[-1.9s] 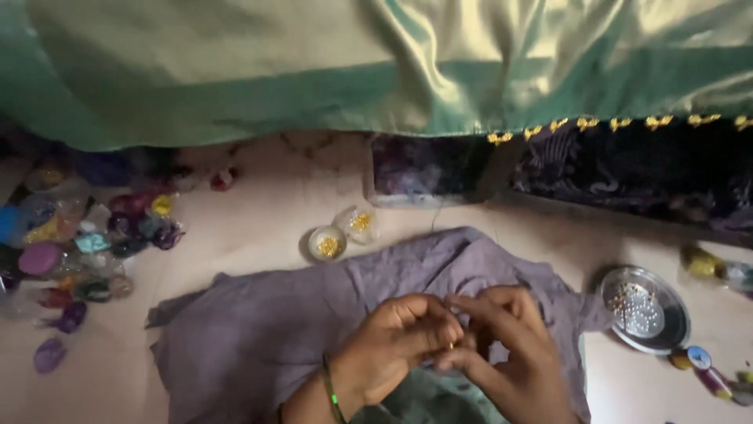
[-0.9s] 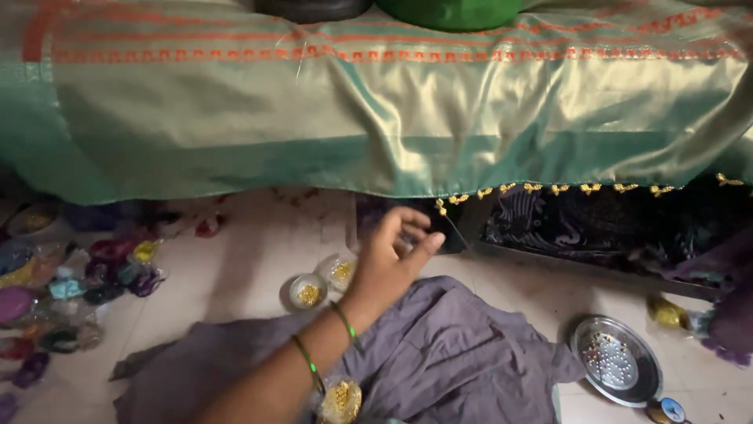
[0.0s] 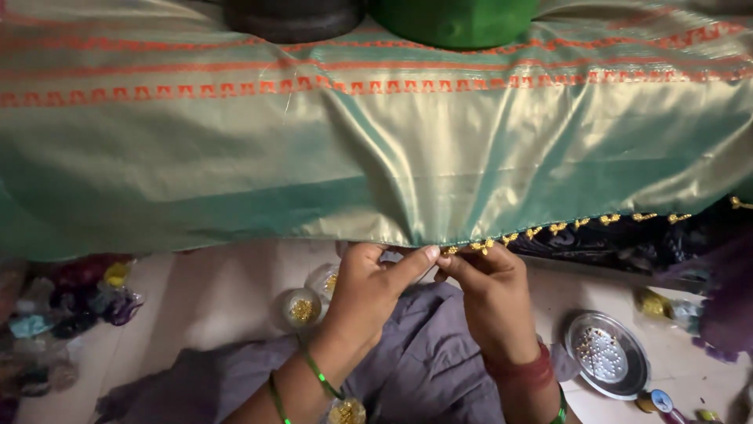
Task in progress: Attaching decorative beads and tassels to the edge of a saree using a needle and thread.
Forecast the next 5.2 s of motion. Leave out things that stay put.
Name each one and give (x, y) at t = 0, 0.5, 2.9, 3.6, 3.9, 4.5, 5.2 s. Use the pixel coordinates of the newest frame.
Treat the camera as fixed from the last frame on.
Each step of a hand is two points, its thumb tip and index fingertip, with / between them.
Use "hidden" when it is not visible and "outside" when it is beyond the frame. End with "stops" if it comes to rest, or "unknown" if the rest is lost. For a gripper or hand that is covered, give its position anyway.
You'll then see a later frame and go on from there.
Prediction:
green and gold silk saree: (371, 135) (371, 146) (342, 144) (351, 143) (356, 140) (348, 143) (352, 150)
small cluster of gold beads: (449, 251) hidden (433, 252) stops
left hand: (430, 253)/(433, 253) (433, 259)/(437, 255) (424, 250)/(434, 260) (427, 252)/(424, 252) (411, 250)/(407, 251) (417, 260)/(416, 258) (419, 263)/(422, 262)
right hand: (445, 259)/(443, 253) (469, 265)/(476, 246) (550, 373)/(548, 360) (447, 304)/(441, 294) (429, 259)/(426, 258) (428, 268)/(425, 261) (448, 264)/(449, 243)

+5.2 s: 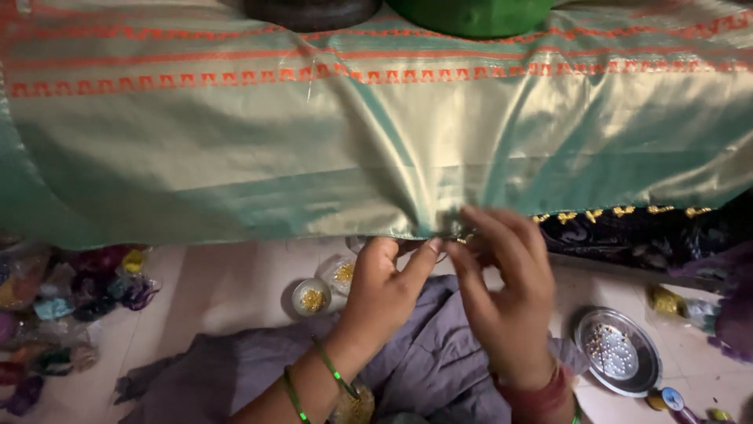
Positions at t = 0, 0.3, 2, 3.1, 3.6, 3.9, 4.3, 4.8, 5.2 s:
sewing needle with green thread: (444, 250) (441, 273) hidden (479, 335) (474, 330) (458, 323) hidden hidden hidden
left hand: (436, 244)/(438, 243) (419, 255)/(424, 260) (435, 239)/(439, 268) (362, 380)/(371, 372) (361, 368)/(361, 364) (325, 292)/(330, 296) (349, 249)/(351, 247) (347, 244)/(346, 245) (359, 257)/(362, 263)
right hand: (466, 245)/(469, 224) (458, 292)/(442, 278) (591, 404)/(586, 400) (487, 334)/(489, 328) (481, 334)/(478, 326) (469, 333)/(468, 325) (462, 327)/(463, 317) (457, 322)/(458, 315) (468, 317)/(465, 307)

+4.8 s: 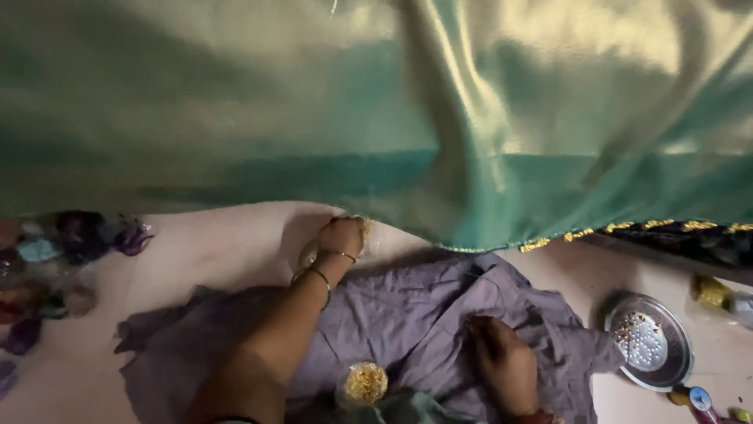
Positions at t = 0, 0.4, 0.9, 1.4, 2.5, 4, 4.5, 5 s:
sewing needle with green thread: hidden hidden (419, 345) (424, 345) (424, 346) (447, 363) (433, 367) (445, 360)
small cluster of gold beads: hidden (379, 279) (404, 334) (412, 333) (410, 336) (453, 369) (444, 380) (457, 373)
left hand: (355, 227)/(354, 228) (368, 249)/(371, 256) (373, 299)/(386, 314) (382, 305)/(392, 320) (383, 304)/(395, 320) (430, 364)/(431, 367) (433, 384)/(424, 387) (404, 368)/(404, 319)
right hand: (474, 332)/(476, 323) (487, 329)/(485, 317) (436, 369)/(431, 353) (439, 369)/(439, 356) (440, 368)/(440, 356) (474, 392)/(467, 380) (449, 398)/(445, 362) (467, 386)/(460, 367)

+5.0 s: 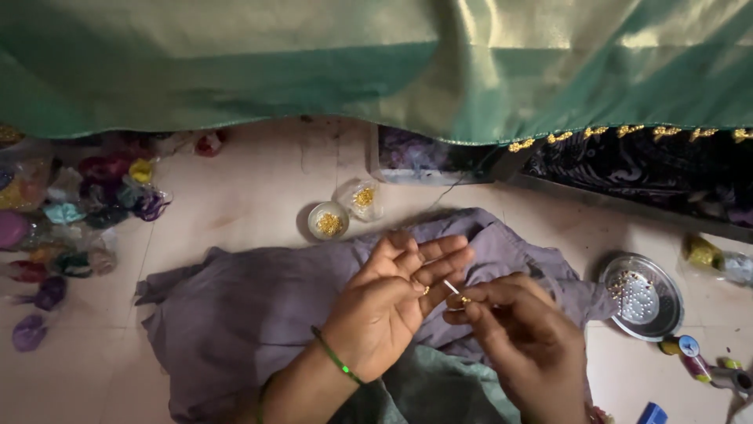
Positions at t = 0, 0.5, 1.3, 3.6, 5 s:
green and gold silk saree: (400, 53) (400, 53) (400, 53) outside (396, 20)
sewing needle with green thread: (453, 290) (447, 303) (437, 317) hidden (468, 180)
small cluster of gold beads: (464, 300) (427, 294) (424, 308) (474, 159) hidden
left hand: (417, 294)/(416, 249) (423, 296)/(421, 235) (422, 322)/(452, 251) (457, 156)/(446, 161) (460, 176)/(463, 184)
right hand: (473, 310)/(466, 296) (467, 320)/(461, 305) (461, 338)/(455, 320) unknown

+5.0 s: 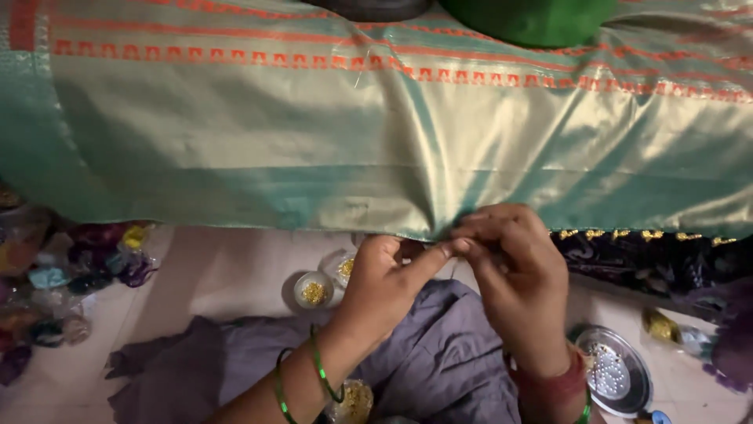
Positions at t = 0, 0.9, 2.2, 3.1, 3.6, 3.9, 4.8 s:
sewing needle with green thread: (454, 259) (447, 284) hidden (426, 271) (426, 270) (444, 260) (419, 292)
small cluster of gold beads: hidden (457, 236) (465, 253) (451, 250) stops
left hand: (447, 252)/(450, 258) (405, 306)/(411, 303) (448, 247)/(459, 253) (426, 248)/(423, 243) (428, 248)/(428, 245) (429, 247)/(426, 244) (409, 302)/(413, 302)
right hand: (472, 246)/(477, 234) (453, 302)/(448, 289) outside/(581, 418) (439, 257)/(438, 252) (441, 256)/(442, 248) (470, 265)/(470, 258) (438, 283)/(428, 266)

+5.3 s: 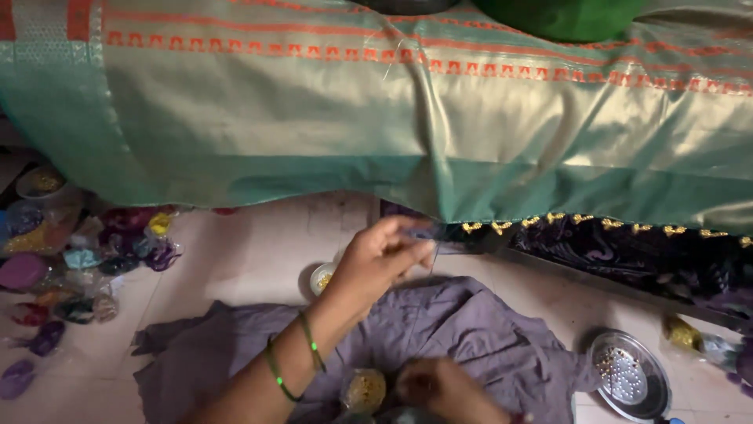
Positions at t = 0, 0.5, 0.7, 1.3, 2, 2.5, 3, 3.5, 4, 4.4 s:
green and gold silk saree: (412, 112) (404, 112) (405, 114) (404, 120) (406, 114) (407, 112) (404, 116) (401, 119) (403, 116) (391, 131)
left hand: (425, 251)/(428, 233) (426, 219)/(435, 247) (429, 221)/(420, 257) (430, 233)/(426, 240) (432, 240)/(432, 242) (423, 227)/(421, 236) (417, 227)/(406, 245) (426, 235)/(430, 248) (427, 238)/(431, 254) (391, 283)/(394, 268)
right hand: (404, 393)/(402, 388) outside/(484, 405) (536, 357)/(526, 334) (500, 333)/(491, 311) (486, 238)/(454, 215) (466, 246)/(438, 223) (449, 270)/(430, 243) (380, 386)/(376, 376) (381, 380)/(378, 373) (403, 367)/(394, 364)

